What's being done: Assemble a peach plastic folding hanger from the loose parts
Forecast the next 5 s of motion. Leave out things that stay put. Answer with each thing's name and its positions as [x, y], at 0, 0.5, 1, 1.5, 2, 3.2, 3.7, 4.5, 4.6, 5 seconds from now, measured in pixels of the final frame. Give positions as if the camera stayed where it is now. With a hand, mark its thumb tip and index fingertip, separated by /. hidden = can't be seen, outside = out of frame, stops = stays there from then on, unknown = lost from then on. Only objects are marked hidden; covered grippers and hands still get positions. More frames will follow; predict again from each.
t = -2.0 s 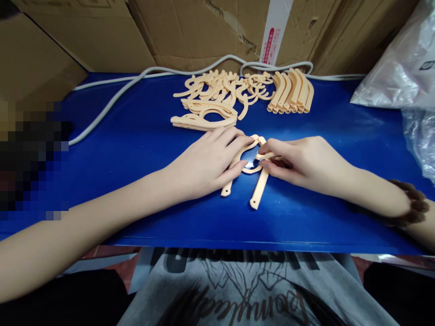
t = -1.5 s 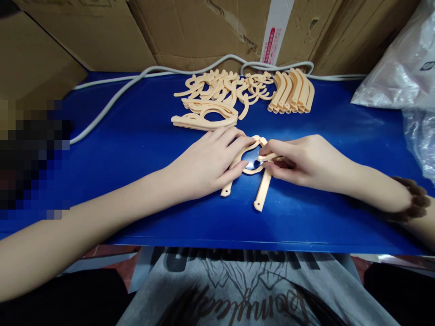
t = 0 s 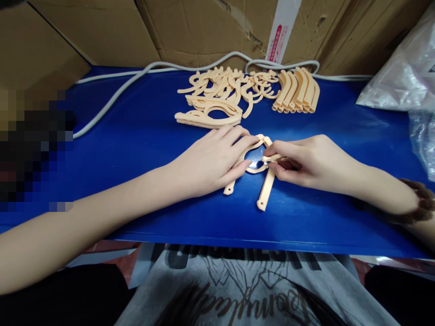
partly assembled peach folding hanger: [254, 170] [253, 171] [253, 170] [253, 171] [253, 171] [253, 171] [255, 172] [260, 168] [271, 168] [275, 177]
small curved peach hanger piece: [277, 158] [276, 157] [276, 158] [275, 158] [275, 158] [277, 160] [285, 157] [292, 164] [291, 163] [294, 170]
left hand: [250, 160]/[258, 142] [249, 159]/[258, 142] [250, 160]/[258, 143] [250, 160]/[258, 143] [249, 161]/[257, 142] [250, 161]/[258, 143] [249, 160]/[258, 142] [254, 160]/[256, 143] [255, 160]/[256, 147] [255, 162]/[259, 151]
right hand: [272, 165]/[265, 163] [271, 166]/[264, 163] [270, 164]/[265, 164] [270, 164]/[265, 164] [269, 164]/[265, 163] [272, 170]/[267, 167] [278, 172]/[279, 172] [276, 166]/[277, 163] [278, 164]/[276, 161] [283, 158]/[275, 161]

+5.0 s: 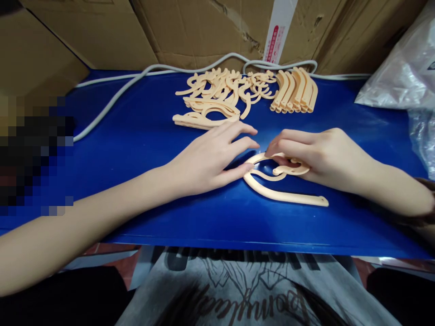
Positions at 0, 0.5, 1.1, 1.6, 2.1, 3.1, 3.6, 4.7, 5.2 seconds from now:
partly assembled peach folding hanger: [273, 177] [270, 173] [267, 173] [267, 175] [267, 174] [259, 167] [254, 173] [242, 183] [233, 175]
small curved peach hanger piece: [292, 170] [293, 158] [292, 163] [290, 164] [283, 154] [298, 154] [298, 160] [301, 156] [279, 135]
left hand: [252, 163]/[256, 151] [253, 163]/[255, 155] [251, 162]/[260, 153] [251, 160]/[259, 151] [251, 161]/[256, 151] [240, 159]/[260, 150] [245, 161]/[259, 160] [262, 159]/[257, 158] [248, 149]/[244, 145]
right hand: [280, 159]/[272, 161] [276, 151]/[272, 149] [276, 157]/[275, 158] [274, 161]/[272, 159] [270, 159]/[278, 155] [285, 147]/[282, 144] [276, 157]/[277, 148] [272, 154]/[269, 145] [277, 138]/[281, 149]

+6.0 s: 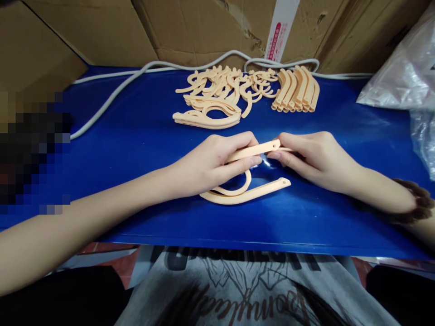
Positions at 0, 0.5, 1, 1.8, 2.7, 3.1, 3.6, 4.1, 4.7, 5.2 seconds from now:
partly assembled peach folding hanger: [239, 189] [238, 192] [238, 198] [237, 201] [237, 201] [238, 201] [238, 202] [237, 203] [233, 190] [231, 179]
small curved peach hanger piece: [285, 149] [285, 155] [286, 157] [286, 167] [286, 167] [285, 169] [286, 169] [283, 168] [280, 157] [284, 146]
left hand: [265, 161]/[253, 165] [263, 164]/[256, 167] [256, 170]/[248, 166] [255, 173]/[247, 170] [255, 174]/[238, 178] [254, 177]/[238, 180] [255, 178]/[240, 181] [253, 180]/[245, 179] [251, 164]/[248, 163] [243, 146]/[242, 145]
right hand: [268, 154]/[285, 160] [267, 160]/[285, 166] [268, 162]/[290, 168] [272, 165]/[278, 167] [270, 166]/[269, 167] [271, 167]/[263, 162] [270, 167]/[264, 161] [269, 171]/[262, 161] [268, 166]/[270, 164] [271, 148]/[276, 153]

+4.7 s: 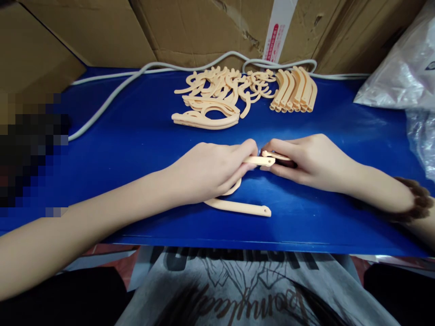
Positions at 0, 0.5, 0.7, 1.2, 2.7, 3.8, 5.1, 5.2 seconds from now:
partly assembled peach folding hanger: [232, 190] [230, 179] [231, 179] [231, 182] [231, 187] stops
small curved peach hanger piece: [279, 157] [283, 146] [279, 152] [277, 156] [281, 166] [280, 171] stops
left hand: [249, 164]/[247, 163] [242, 146]/[241, 145] [243, 147]/[243, 146] [245, 150]/[245, 149] [249, 162]/[243, 162] [250, 167]/[242, 163] stops
right hand: [267, 165]/[269, 164] [269, 148]/[275, 153] [268, 155]/[271, 160] [266, 160]/[273, 163] [268, 163]/[267, 163] [270, 167]/[271, 167] [272, 168]/[279, 169] [271, 167]/[280, 170]

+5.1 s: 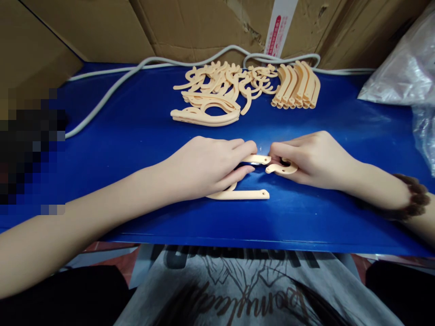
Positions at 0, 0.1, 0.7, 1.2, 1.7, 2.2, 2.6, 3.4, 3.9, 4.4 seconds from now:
right hand: [273, 166]/[280, 167] [273, 165]/[282, 168] [271, 165]/[283, 169] [271, 166]/[287, 169] [270, 167]/[286, 171] [271, 165]/[266, 161] [270, 164]/[270, 164] stops

